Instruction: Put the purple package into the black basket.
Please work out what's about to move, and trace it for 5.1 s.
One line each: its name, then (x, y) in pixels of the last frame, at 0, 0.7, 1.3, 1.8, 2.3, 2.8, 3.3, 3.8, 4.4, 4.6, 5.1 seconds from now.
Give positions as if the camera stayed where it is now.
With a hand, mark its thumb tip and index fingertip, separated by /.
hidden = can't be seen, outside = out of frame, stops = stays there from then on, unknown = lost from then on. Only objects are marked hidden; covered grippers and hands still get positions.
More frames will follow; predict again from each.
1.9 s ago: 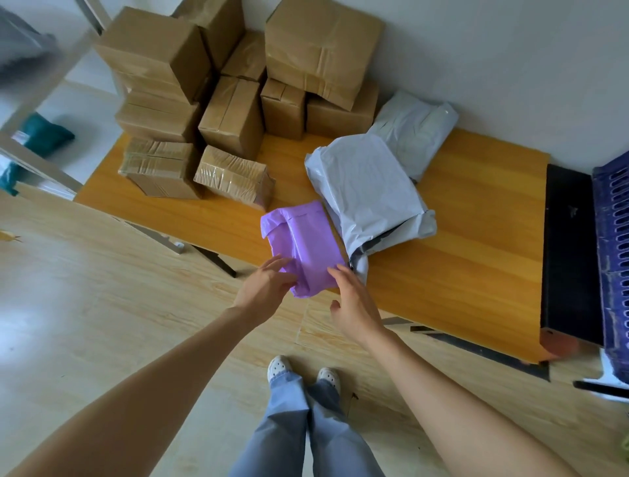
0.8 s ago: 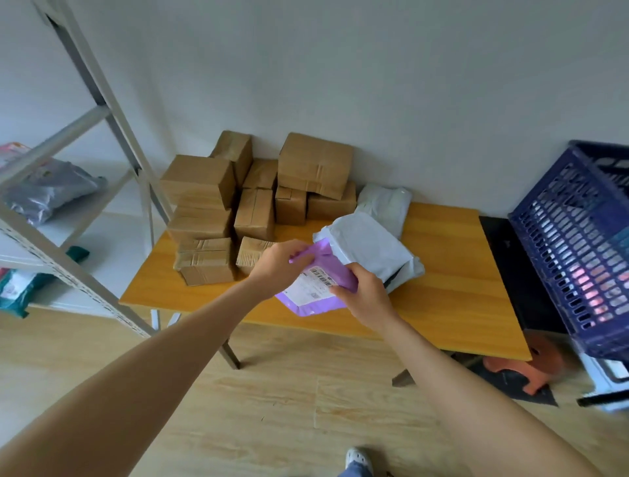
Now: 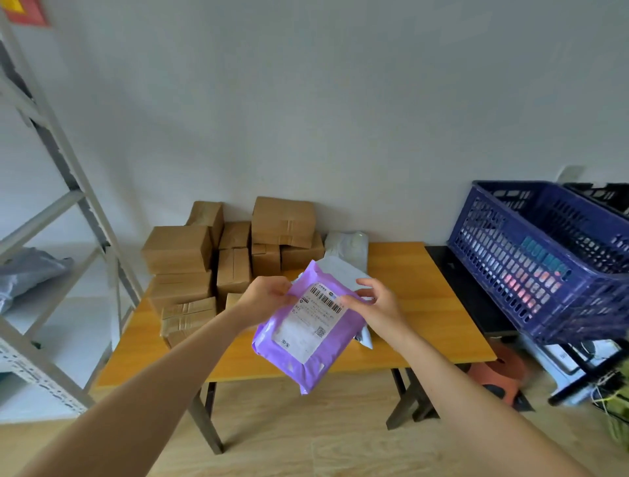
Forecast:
purple mailer package: (311, 326) (317, 295) (425, 290) (597, 265) outside outside outside outside outside outside outside
left hand: (292, 300)/(290, 302) (291, 280)/(292, 268) (394, 280)/(394, 263) (560, 251)/(563, 240) outside outside outside outside outside outside outside
right hand: (338, 296)/(354, 280) (345, 298)/(353, 272) (448, 302)/(457, 281) (625, 284)/outside outside outside outside outside outside outside outside

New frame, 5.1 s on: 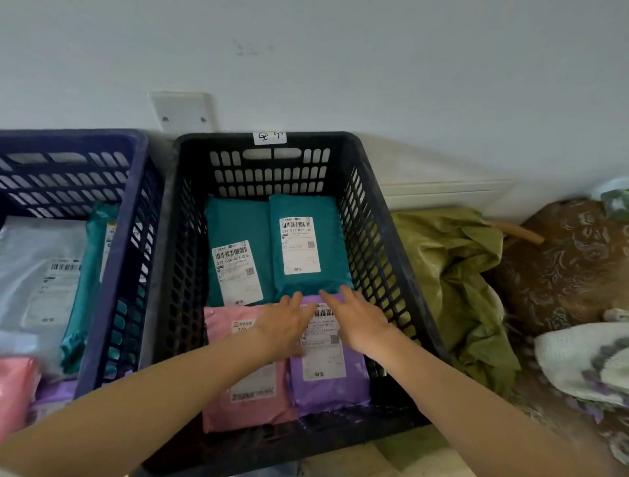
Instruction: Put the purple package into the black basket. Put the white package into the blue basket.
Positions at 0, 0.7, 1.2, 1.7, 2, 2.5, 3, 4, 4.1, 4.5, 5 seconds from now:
left hand: (306, 348)/(309, 303) (293, 386)/(320, 366) (296, 361)/(322, 344) (270, 330)/(287, 297) (190, 330)/(206, 286) outside unknown
right hand: (341, 330)/(323, 285) (347, 359)/(311, 318) (330, 334)/(315, 303) (309, 296)/(298, 268) (268, 286)/(247, 257) (10, 364)/outside outside outside outside outside outside

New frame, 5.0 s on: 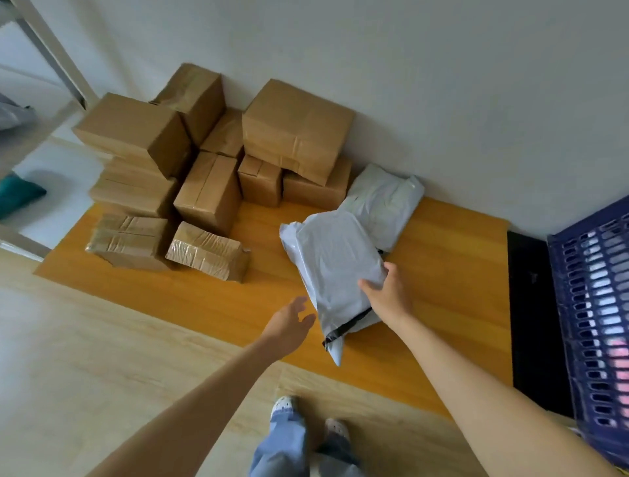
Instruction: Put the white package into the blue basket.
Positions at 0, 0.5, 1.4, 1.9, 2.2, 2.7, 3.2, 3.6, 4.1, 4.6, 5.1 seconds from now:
large crumpled white mailer package: (334, 270) (330, 270) (375, 311) (352, 325) (323, 316) (259, 316) (222, 305) (230, 321) outside outside outside
left hand: (313, 310)/(305, 293) (293, 313)/(317, 285) (346, 364)/(393, 306) (338, 383)/(404, 321) (287, 372)/(307, 232) (239, 296)/(244, 228) (159, 286)/(204, 253) (163, 296)/(206, 272) (373, 438)/(354, 367) outside unknown
right hand: (358, 279)/(379, 266) (354, 280)/(366, 278) (458, 302)/(443, 309) (454, 321)/(427, 337) (488, 285)/(411, 275) (309, 333)/(345, 269) (268, 330)/(304, 279) (292, 352)/(324, 296) outside/(501, 468) outside outside

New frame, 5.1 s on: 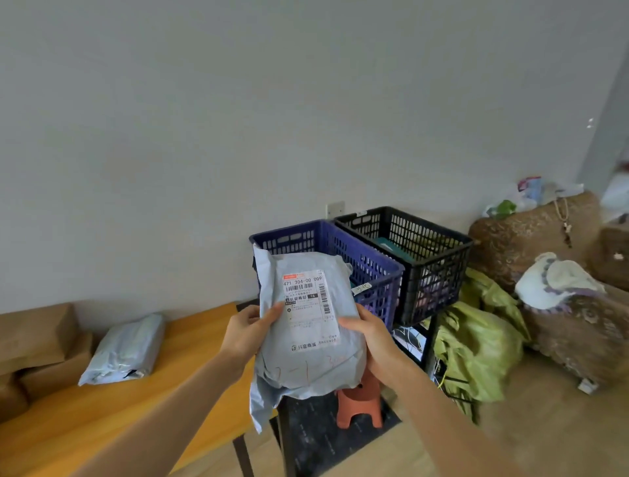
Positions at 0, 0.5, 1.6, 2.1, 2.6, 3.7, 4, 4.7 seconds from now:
large crumpled white mailer package: (308, 325) (327, 255) (305, 261) (296, 265) (294, 264) (292, 267) (293, 264) (293, 261)
left hand: (283, 301)/(281, 311) (306, 248)/(305, 251) (287, 257)/(288, 262) (280, 265)/(277, 267) (285, 271)/(267, 260) (288, 267)/(279, 261) (288, 264)/(278, 257) (234, 260)/(230, 238)
right hand: (335, 324)/(331, 306) (347, 249)/(347, 241) (312, 253)/(308, 253) (306, 262)/(303, 258) (300, 264)/(296, 256) (295, 268)/(289, 260) (297, 261)/(292, 255) (259, 240)/(254, 233)

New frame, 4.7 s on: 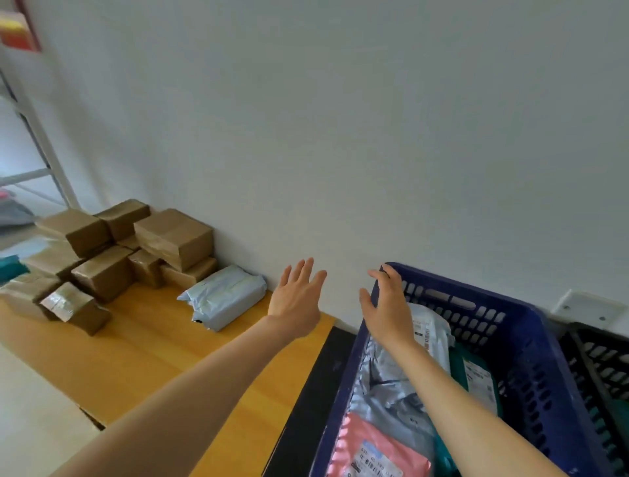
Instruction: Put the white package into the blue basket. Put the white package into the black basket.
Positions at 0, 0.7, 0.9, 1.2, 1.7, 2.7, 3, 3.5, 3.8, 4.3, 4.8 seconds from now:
smaller white mailer package: (225, 296) (225, 296) (225, 296) (225, 296) (225, 296) (224, 291) (222, 286) (192, 285) (161, 285) (114, 260) (79, 244)
left hand: (305, 294)/(324, 260) (114, 319)/(138, 287) (121, 315)/(144, 288) (156, 307)/(172, 291) (185, 296)/(198, 287) (182, 299)/(210, 284) (191, 295)/(210, 273) (162, 292)/(177, 267) (132, 296)/(145, 267) (70, 258)/(84, 255) outside/(40, 254)
right hand: (362, 287)/(368, 270) (208, 307)/(228, 297) (207, 312)/(225, 304) (218, 313)/(230, 313) (224, 310)/(232, 316) (220, 302)/(228, 307) (221, 297)/(223, 304) (199, 291)/(199, 302) (176, 282)/(178, 292) (137, 266)/(130, 263) (91, 273)/(102, 267)

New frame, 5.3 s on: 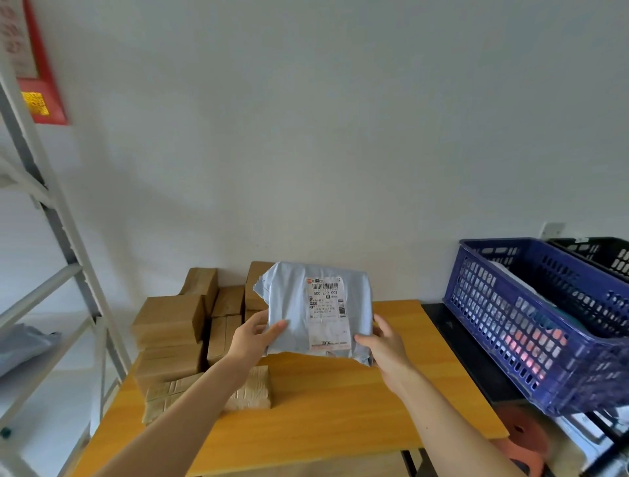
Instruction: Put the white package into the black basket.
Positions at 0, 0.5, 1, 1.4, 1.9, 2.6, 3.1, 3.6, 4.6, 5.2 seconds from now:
smaller white mailer package: (316, 311) (291, 333) (364, 364) (521, 380) outside outside outside outside outside outside
left hand: (287, 320)/(281, 314) (254, 347)/(243, 333) (326, 370)/(322, 360) (474, 373)/(460, 358) outside outside outside outside outside outside
right hand: (353, 337)/(367, 313) (334, 358)/(352, 327) (411, 400)/(427, 369) (583, 431)/(587, 397) outside outside outside outside outside outside

